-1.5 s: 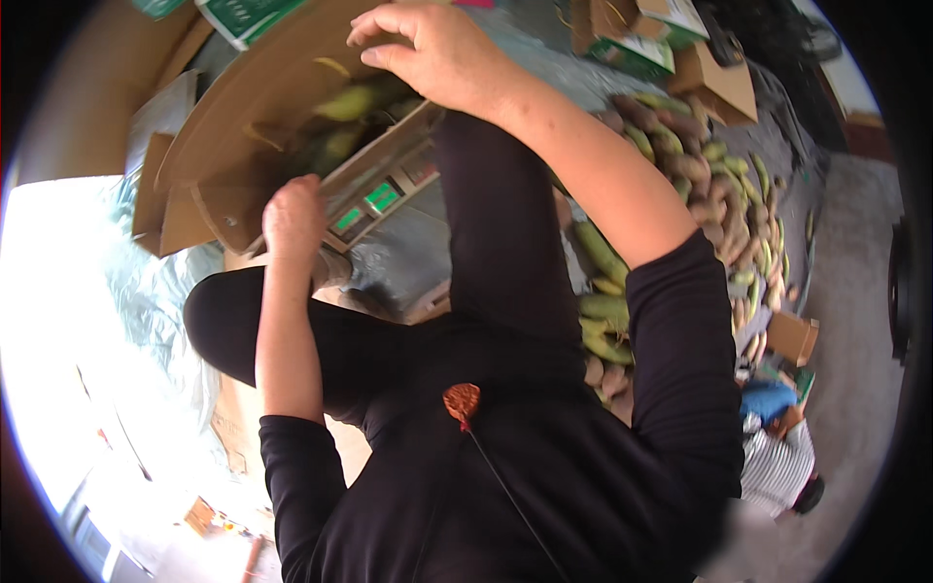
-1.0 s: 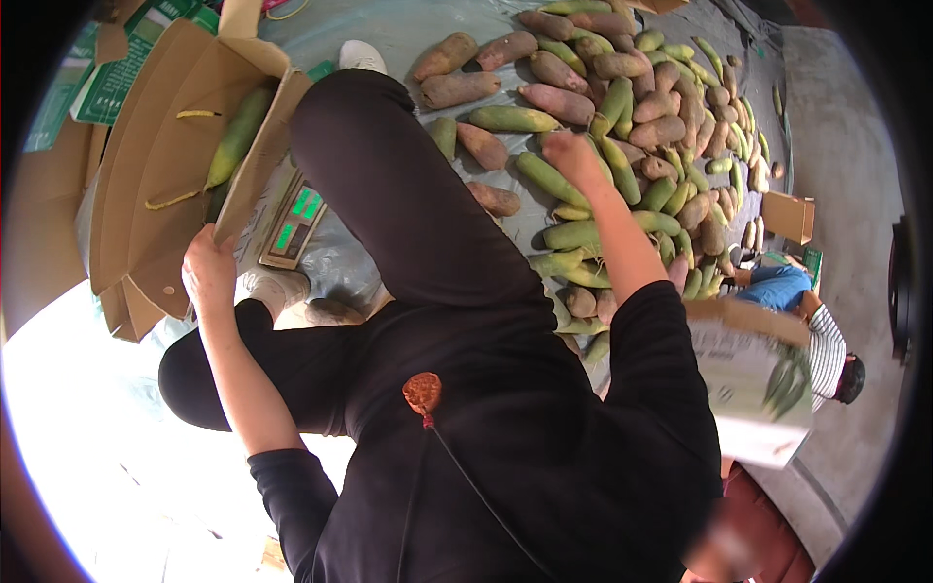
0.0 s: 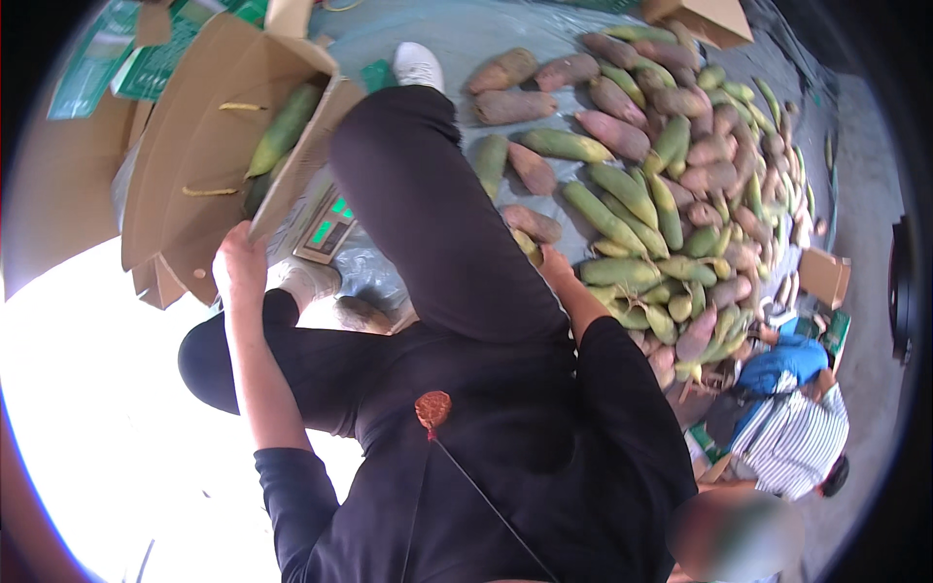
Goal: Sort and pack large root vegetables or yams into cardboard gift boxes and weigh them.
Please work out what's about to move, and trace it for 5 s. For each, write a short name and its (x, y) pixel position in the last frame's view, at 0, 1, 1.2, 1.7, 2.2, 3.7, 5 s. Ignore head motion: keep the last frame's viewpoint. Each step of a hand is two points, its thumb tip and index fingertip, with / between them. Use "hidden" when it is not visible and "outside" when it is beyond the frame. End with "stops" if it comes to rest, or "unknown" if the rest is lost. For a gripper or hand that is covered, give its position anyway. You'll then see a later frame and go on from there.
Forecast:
yellowish green radish: (526, 245) outside (266, 98) hidden hidden hidden hidden
reddish brown root vegetable: (531, 223) (531, 223) (531, 223) (531, 223) (532, 224) (252, 38) hidden
right hand: (528, 273)/(542, 250) (470, 19)/outside (267, 100)/(279, 72) (544, 92)/(546, 84) (558, 237)/(567, 219) (295, 49)/outside (525, 243)/(528, 232)

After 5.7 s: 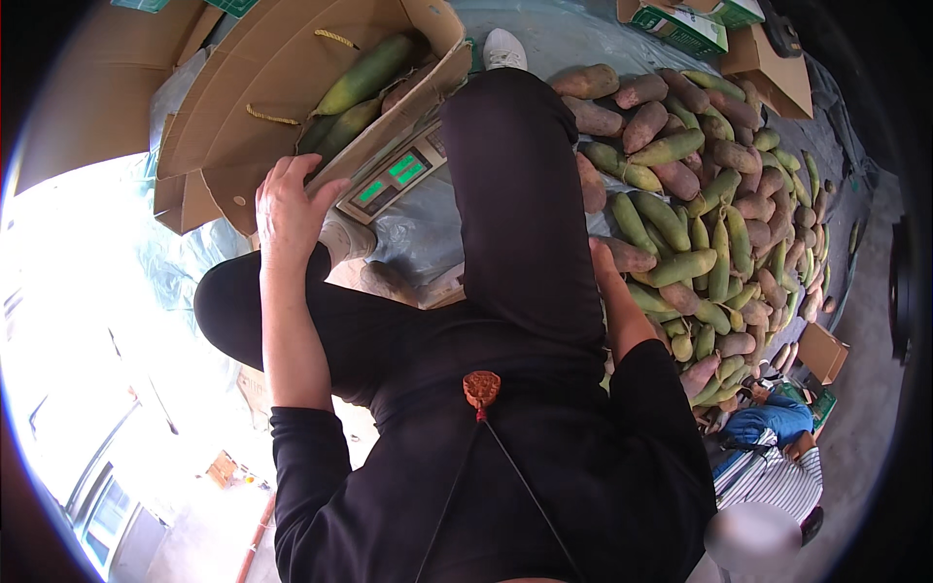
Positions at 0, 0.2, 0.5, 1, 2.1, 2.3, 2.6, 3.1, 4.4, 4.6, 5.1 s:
pale green radish: (668, 149) (668, 149) (668, 149) (660, 146) (653, 54) outside (327, 116) stops
left hand: (342, 181)/(316, 160) (335, 184)/(309, 164) (327, 186)/(305, 170) (336, 175)/(313, 161) (342, 182)/(325, 171) (341, 183)/(324, 170) (336, 183)/(321, 174) (325, 166)/(313, 160) (287, 163)/(283, 154) (228, 163)/(227, 149) (193, 209)/(196, 205)
right hand: (571, 255)/(575, 246) (564, 248)/(569, 238) (563, 234)/(567, 225) (606, 165)/(614, 163) (731, 61)/(734, 53) outside outside (611, 181)/(608, 178) (572, 245)/(573, 243) (591, 188)/(588, 185) (496, 3)/outside

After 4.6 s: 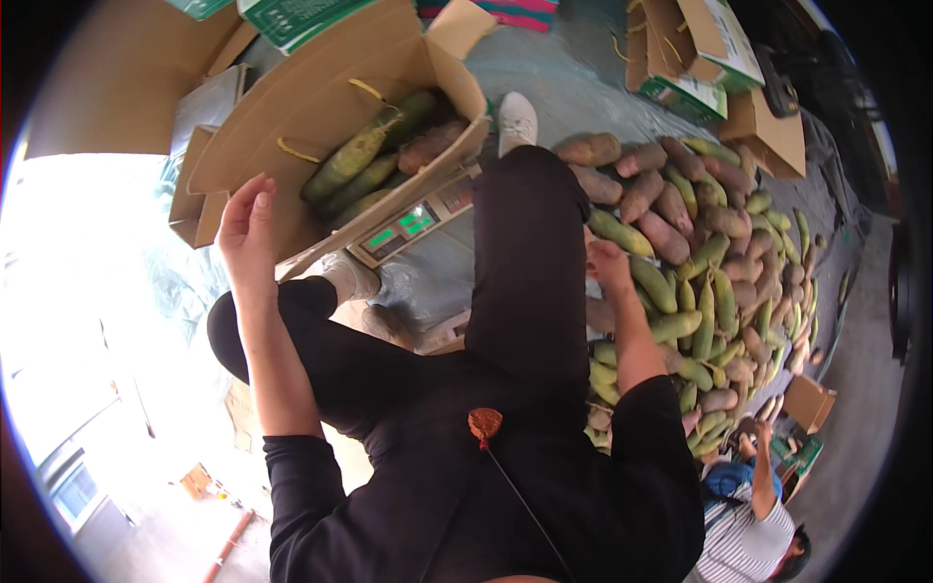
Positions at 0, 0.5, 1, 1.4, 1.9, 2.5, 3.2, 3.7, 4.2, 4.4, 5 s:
green and white cardboard gift box with yellow handles: (343, 138) (343, 138) (342, 147) (334, 138) (215, 232) (294, 416) (272, 441) (325, 437) (379, 517) (780, 456) (780, 456)
left hand: (257, 198)/(256, 184) (214, 233)/(215, 228) (255, 223)/(265, 223) (258, 209)/(262, 216) (196, 300)/(208, 303) (297, 461)/(300, 460) (307, 388)/(300, 380) (357, 368)/(353, 364) (412, 434)/(409, 432) (378, 375)/(376, 371) (347, 375)/(341, 367)
right hand: (585, 251)/(583, 247) (515, 76)/(507, 70) (464, 67)/(462, 71) (451, 60)/(452, 61) (258, 110)/(267, 106) (279, 372)/(282, 353) (214, 212)/(219, 197) (447, 68)/(447, 58) (584, 126)/(581, 114) (594, 152)/(592, 139) (554, 311)/(554, 303)

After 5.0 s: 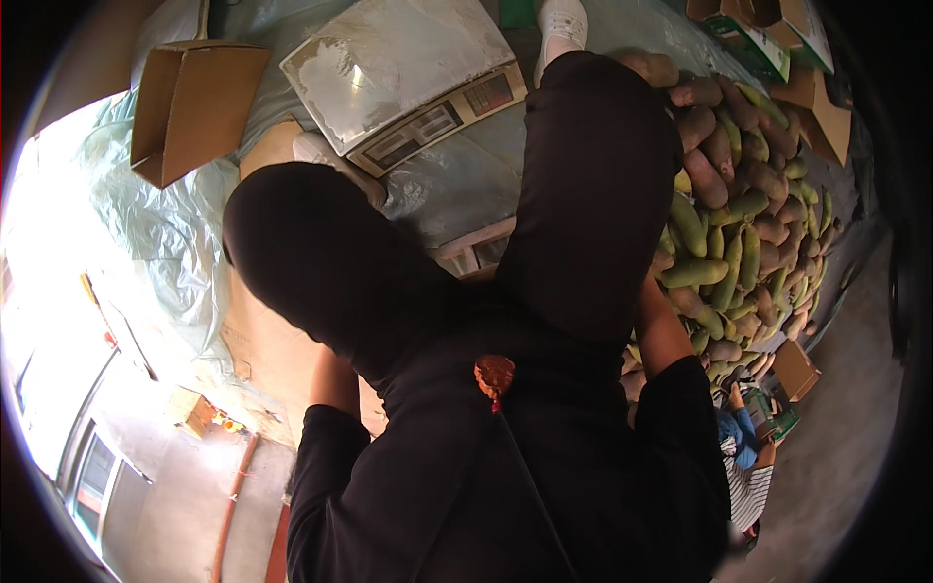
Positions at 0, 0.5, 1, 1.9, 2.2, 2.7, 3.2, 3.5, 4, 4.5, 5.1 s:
green and white cardboard gift box with yellow handles: (787, 463) (787, 463) (787, 463) (787, 463) (787, 463) (787, 463) (787, 463) (787, 463) (750, 335) hidden outside
thick greenish brown root vegetable: hidden hidden hidden (164, 237) (367, 87) (824, 401) (831, 384) hidden hidden hidden hidden
left hand: (353, 299)/(345, 288) (400, 236)/(390, 222) (337, 238)/(324, 227) (128, 276)/(126, 234) (166, 189)/(181, 57) (759, 394)/(827, 244) (773, 195)/(820, 116) outside (380, 34)/outside (453, 292)/(408, 104) (431, 131)/(441, 64)
right hand: (587, 238)/(586, 228) (577, 223)/(582, 218) (582, 220)/(586, 214) (586, 188)/(589, 176) (589, 199)/(594, 191) (572, 224)/(573, 224) (755, 418)/(776, 423) (799, 425)/(814, 447) (771, 352)/(771, 355) unknown

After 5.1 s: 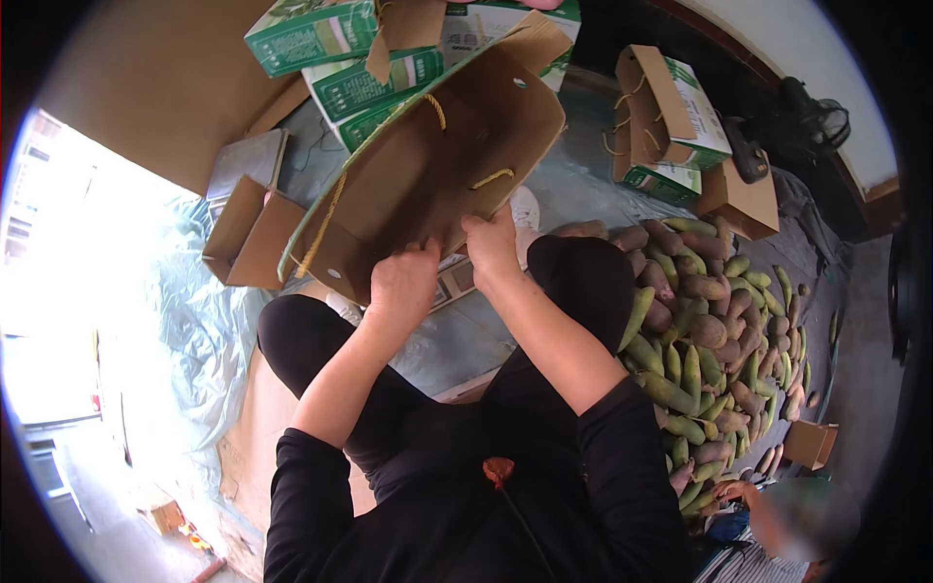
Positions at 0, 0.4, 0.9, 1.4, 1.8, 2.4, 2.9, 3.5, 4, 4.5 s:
green and white cardboard gift box with yellow handles: (430, 168) (391, 197) (394, 204) (384, 194) (394, 196) (390, 206) stops
dark green radish: (624, 398) (624, 398) (624, 398) (606, 405) (605, 404) (657, 264) (446, 172) hidden hidden hidden
left hand: (426, 275)/(433, 237) (375, 275)/(376, 259) (342, 235)/(346, 208) (385, 268)/(383, 233) (386, 273)/(383, 262) (390, 271)/(385, 263) (390, 272)/(383, 263) (389, 270)/(386, 256) (382, 272)/(379, 257) (387, 278)/(382, 271)
right hand: (466, 216)/(477, 191) (496, 233)/(492, 210) (658, 299)/(659, 294) (622, 382)/(642, 382) (615, 385)/(634, 380) (676, 273)/(701, 253) (477, 154)/(493, 135) (648, 329)/(658, 325) (613, 373)/(611, 383) (606, 365)/(611, 372)

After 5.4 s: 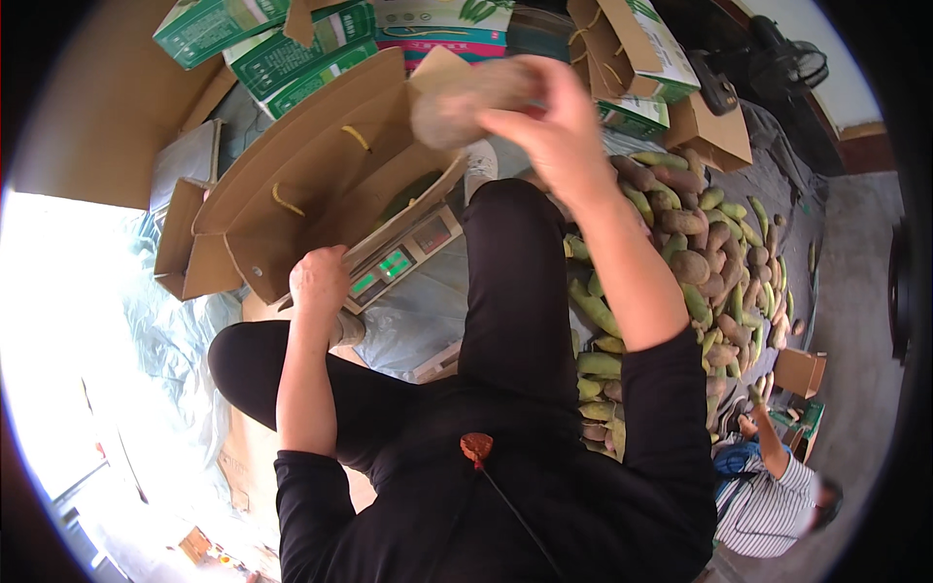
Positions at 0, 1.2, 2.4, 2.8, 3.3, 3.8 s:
reddish brown root vegetable: (474, 102) (362, 201) stops
long light green radish: hidden (613, 264) (599, 213) (533, 115) (370, 225) (370, 225)
left hand: (345, 267)/(340, 260) (338, 268)/(334, 253) (341, 277)/(344, 266) (346, 277)/(352, 266) stops
right hand: (483, 121)/(509, 72) (611, 275)/(619, 276) (596, 250)/(593, 241) (564, 178)/(548, 136) (505, 154)/(497, 128) (685, 236)/(689, 218)

